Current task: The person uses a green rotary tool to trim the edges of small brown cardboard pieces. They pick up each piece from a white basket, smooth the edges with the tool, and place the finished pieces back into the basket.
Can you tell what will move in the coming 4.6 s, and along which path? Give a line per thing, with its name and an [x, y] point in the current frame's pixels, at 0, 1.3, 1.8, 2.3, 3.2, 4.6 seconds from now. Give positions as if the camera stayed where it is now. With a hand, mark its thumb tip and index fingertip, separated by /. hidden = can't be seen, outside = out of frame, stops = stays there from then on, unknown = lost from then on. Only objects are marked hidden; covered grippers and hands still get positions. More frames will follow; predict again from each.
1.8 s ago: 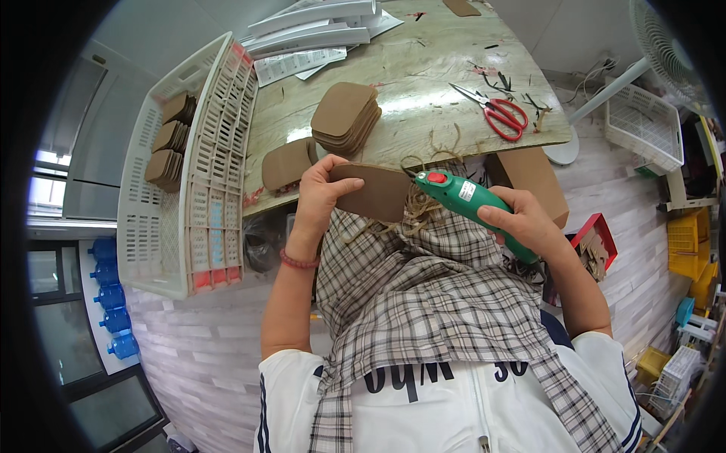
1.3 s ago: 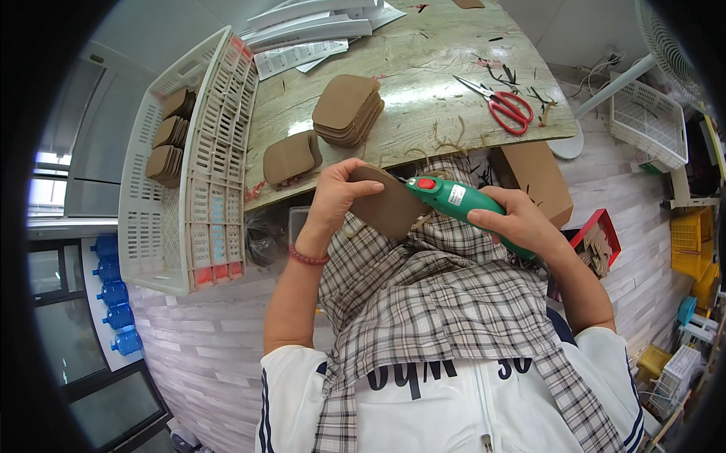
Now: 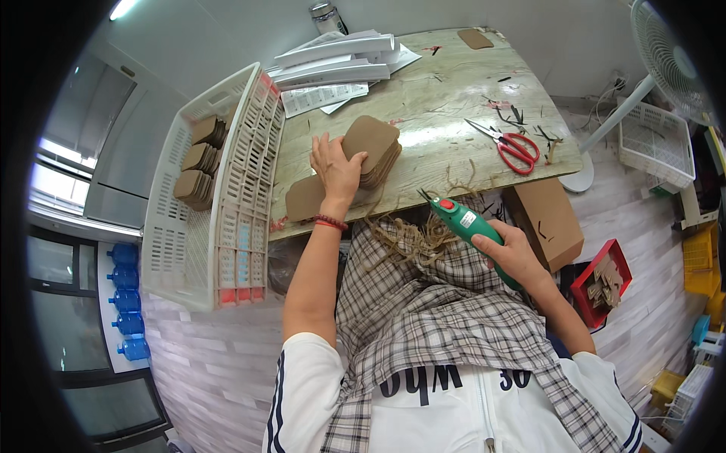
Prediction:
green electric trimming tool: [472, 228] [476, 195] [488, 185] [490, 227] [475, 244] [457, 228]
brown rounded cardboard piece: [370, 142] [397, 143] [417, 171] [406, 201] [387, 248] [298, 196]
left hand: [362, 152]/[342, 141] [404, 157]/[392, 143] [424, 185]/[411, 166] [398, 214]/[397, 188] [375, 249]/[386, 234] [287, 194]/[279, 182]
right hand: [474, 239]/[478, 240] [478, 211]/[477, 207] [491, 202]/[490, 203] [494, 242]/[494, 233] [483, 255]/[480, 253] [460, 239]/[462, 240]

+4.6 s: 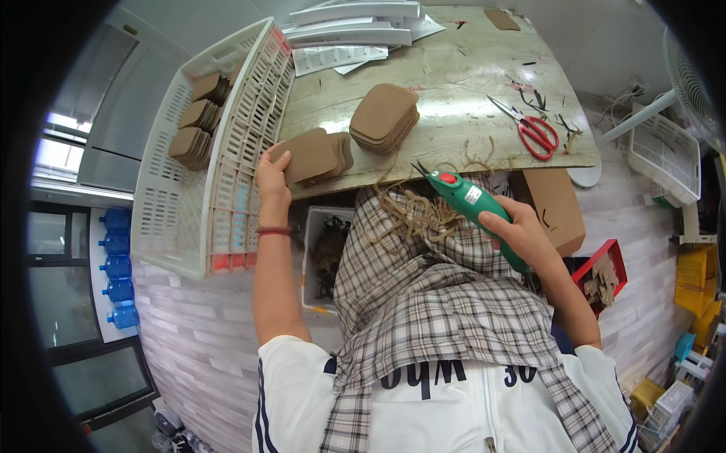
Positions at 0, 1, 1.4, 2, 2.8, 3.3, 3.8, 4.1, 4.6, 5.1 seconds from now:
green electric trimming tool: [476, 205] [495, 196] [500, 180] [507, 171] [514, 203] [510, 209] [498, 221] [493, 221] [472, 199] [488, 204]
brown rounded cardboard piece: [304, 156] [325, 155] [325, 155] [325, 155] [325, 155] [325, 155] [325, 155] [325, 155] [325, 155] hidden
brown rounded cardboard piece: [382, 110] [390, 101] [406, 99] [440, 122] [434, 171] [424, 196] [409, 204] [423, 216] [361, 181] [313, 157]
left hand: [292, 154]/[284, 141] [384, 112]/[371, 109] [407, 115]/[391, 100] [443, 139]/[431, 119] [421, 183]/[426, 157] [409, 193]/[408, 180] [400, 186]/[399, 176] [419, 201]/[419, 190] [348, 169]/[348, 155] [371, 126]/[347, 109]
right hand: [480, 216]/[479, 217] [498, 210]/[496, 208] [502, 197]/[498, 193] [508, 187]/[504, 185] [519, 220]/[516, 211] [516, 222]/[511, 222] [507, 233]/[502, 229] [500, 234]/[496, 230] [476, 216]/[473, 212] [492, 217]/[493, 220]

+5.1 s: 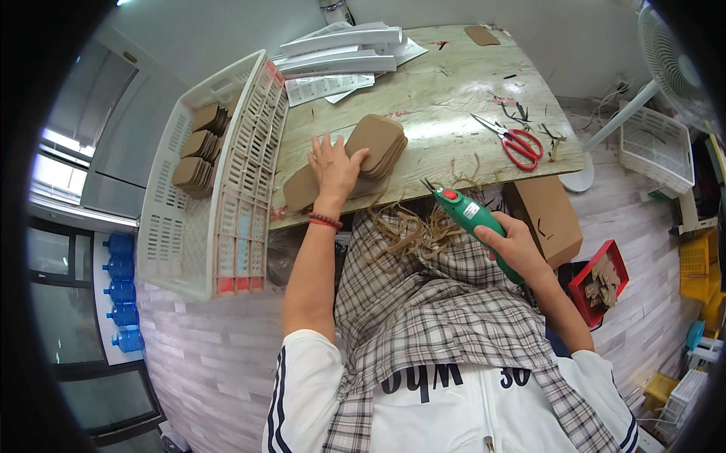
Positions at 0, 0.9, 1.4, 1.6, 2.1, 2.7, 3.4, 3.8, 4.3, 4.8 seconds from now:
green electric trimming tool: [474, 219] [476, 196] [482, 186] [488, 179] [498, 210] [489, 219] [479, 239] [469, 237] [460, 215] [476, 217]
brown rounded cardboard piece: [373, 140] [382, 131] [414, 145] [427, 157] [416, 182] [421, 221] [405, 233] [414, 248] [300, 185] [308, 185]
left hand: [360, 153]/[337, 138] [384, 141]/[374, 130] [419, 158]/[411, 144] [432, 170]/[422, 155] [406, 193]/[404, 173] [408, 224]/[410, 205] [398, 218]/[397, 208] [409, 233]/[410, 221] [286, 182]/[282, 173] [368, 155]/[347, 143]
right hand: [478, 231]/[481, 234] [477, 210]/[477, 209] [482, 201]/[483, 198] [487, 193]/[488, 194] [503, 224]/[503, 222] [495, 233]/[494, 233] [486, 250]/[485, 248] [473, 248]/[473, 246] [464, 228]/[463, 225] [479, 228]/[480, 230]

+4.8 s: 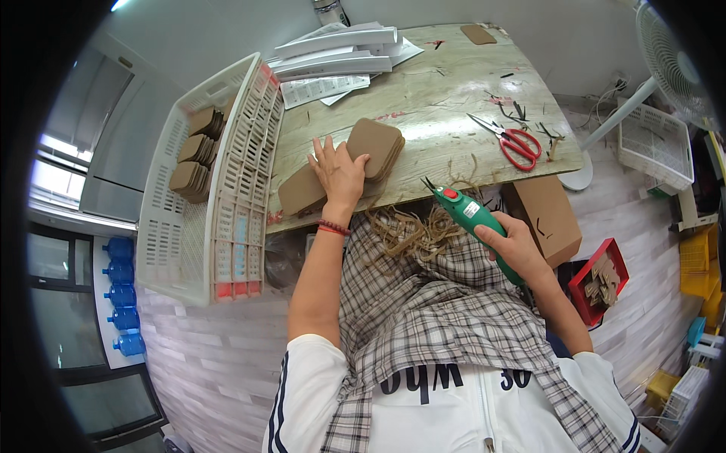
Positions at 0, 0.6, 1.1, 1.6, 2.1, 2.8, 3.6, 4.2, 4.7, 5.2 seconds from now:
green electric trimming tool: [474, 219] [477, 199] [479, 192] [492, 178] [499, 216] [490, 224] [475, 238] [466, 220] [471, 222] [476, 211]
brown rounded cardboard piece: [373, 146] [395, 134] [410, 141] [440, 164] [425, 193] [416, 225] [410, 239] [318, 190] [305, 186] [305, 186]
brown rounded cardboard piece: hidden hidden [385, 156] [385, 156] [385, 156] [385, 156] [385, 156] [385, 156] [375, 148] [379, 134]
left hand: [365, 156]/[344, 144] [375, 142]/[362, 131] [404, 146]/[386, 129] [435, 175]/[421, 152] [404, 206]/[407, 175] [397, 225]/[398, 209] [403, 224]/[401, 214] [305, 182]/[298, 166] [367, 157]/[345, 145] [374, 143]/[362, 136]
right hand: [478, 229]/[479, 231] [480, 214]/[478, 211] [483, 207]/[480, 205] [493, 193]/[491, 194] [505, 231]/[503, 223] [495, 237]/[493, 237] [480, 251]/[479, 245] [469, 231]/[469, 230] [475, 234]/[477, 235] [478, 224]/[478, 221]

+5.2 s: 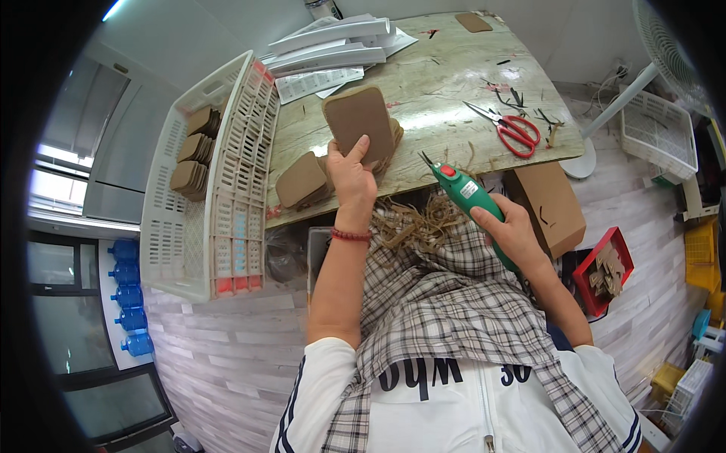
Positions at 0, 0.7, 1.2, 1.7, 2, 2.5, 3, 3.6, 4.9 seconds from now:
green electric trimming tool: [472, 199] [475, 182] [488, 174] [486, 213] [479, 210] [476, 224] [465, 227] [465, 208] [472, 187]
brown rounded cardboard piece: [360, 125] [394, 133] [416, 166] [409, 197] [416, 216] [384, 215] [404, 236] [299, 178] [299, 179]
brown rounded cardboard piece: hidden [365, 147] [365, 147] [365, 147] [365, 147] [365, 147] [365, 147] [365, 147] [378, 128]
left hand: [366, 135]/[353, 129] [398, 145]/[383, 128] [419, 178]/[409, 157] [400, 208]/[402, 181] [405, 222]/[410, 201] [375, 202]/[371, 191] [400, 223]/[400, 211] [285, 175]/[270, 162] [382, 134]/[370, 123]
right hand: [474, 213]/[474, 210] [477, 196]/[476, 195] [491, 190]/[490, 192] [490, 229]/[493, 218] [483, 226]/[483, 222] [482, 238]/[481, 235] [468, 240]/[469, 237] [469, 221]/[472, 222] [473, 203]/[472, 199]

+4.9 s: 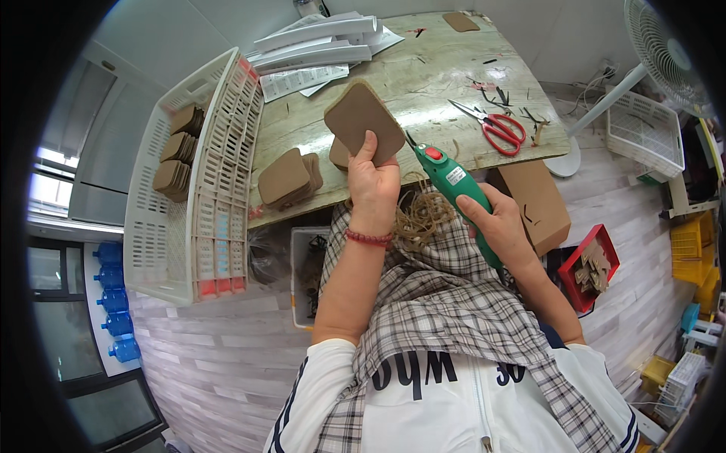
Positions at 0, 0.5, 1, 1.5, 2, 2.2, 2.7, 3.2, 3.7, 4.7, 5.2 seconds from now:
green electric trimming tool: [458, 185] [465, 172] [482, 182] [471, 201] [472, 210] [468, 215] [463, 221] [452, 206] [460, 203] [457, 186] [466, 172]
brown rounded cardboard piece: [364, 123] [396, 138] [394, 162] [403, 195] [372, 201] [371, 206] [392, 222] [340, 190] [282, 175] stops
brown rounded cardboard piece: [339, 153] [339, 153] [339, 153] [339, 153] [339, 153] [339, 153] [339, 153] [339, 153] [339, 153] [366, 124] [401, 142]
left hand: [368, 131]/[355, 120] [402, 149]/[388, 133] [393, 172]/[386, 153] [394, 204]/[395, 180] [363, 194]/[359, 182] [361, 195]/[359, 183] [386, 211]/[387, 200] [328, 180]/[325, 164] [347, 150]/[322, 135] [371, 134]/[358, 119] [406, 156]/[392, 139]
right hand: [459, 200]/[458, 197] [465, 187]/[467, 187] [486, 198]/[485, 195] [475, 217]/[475, 211] [478, 224]/[476, 225] [475, 227]/[473, 227] [469, 233]/[467, 227] [457, 218]/[455, 218] [465, 215]/[466, 217] [459, 202]/[460, 198] [467, 188]/[466, 186]

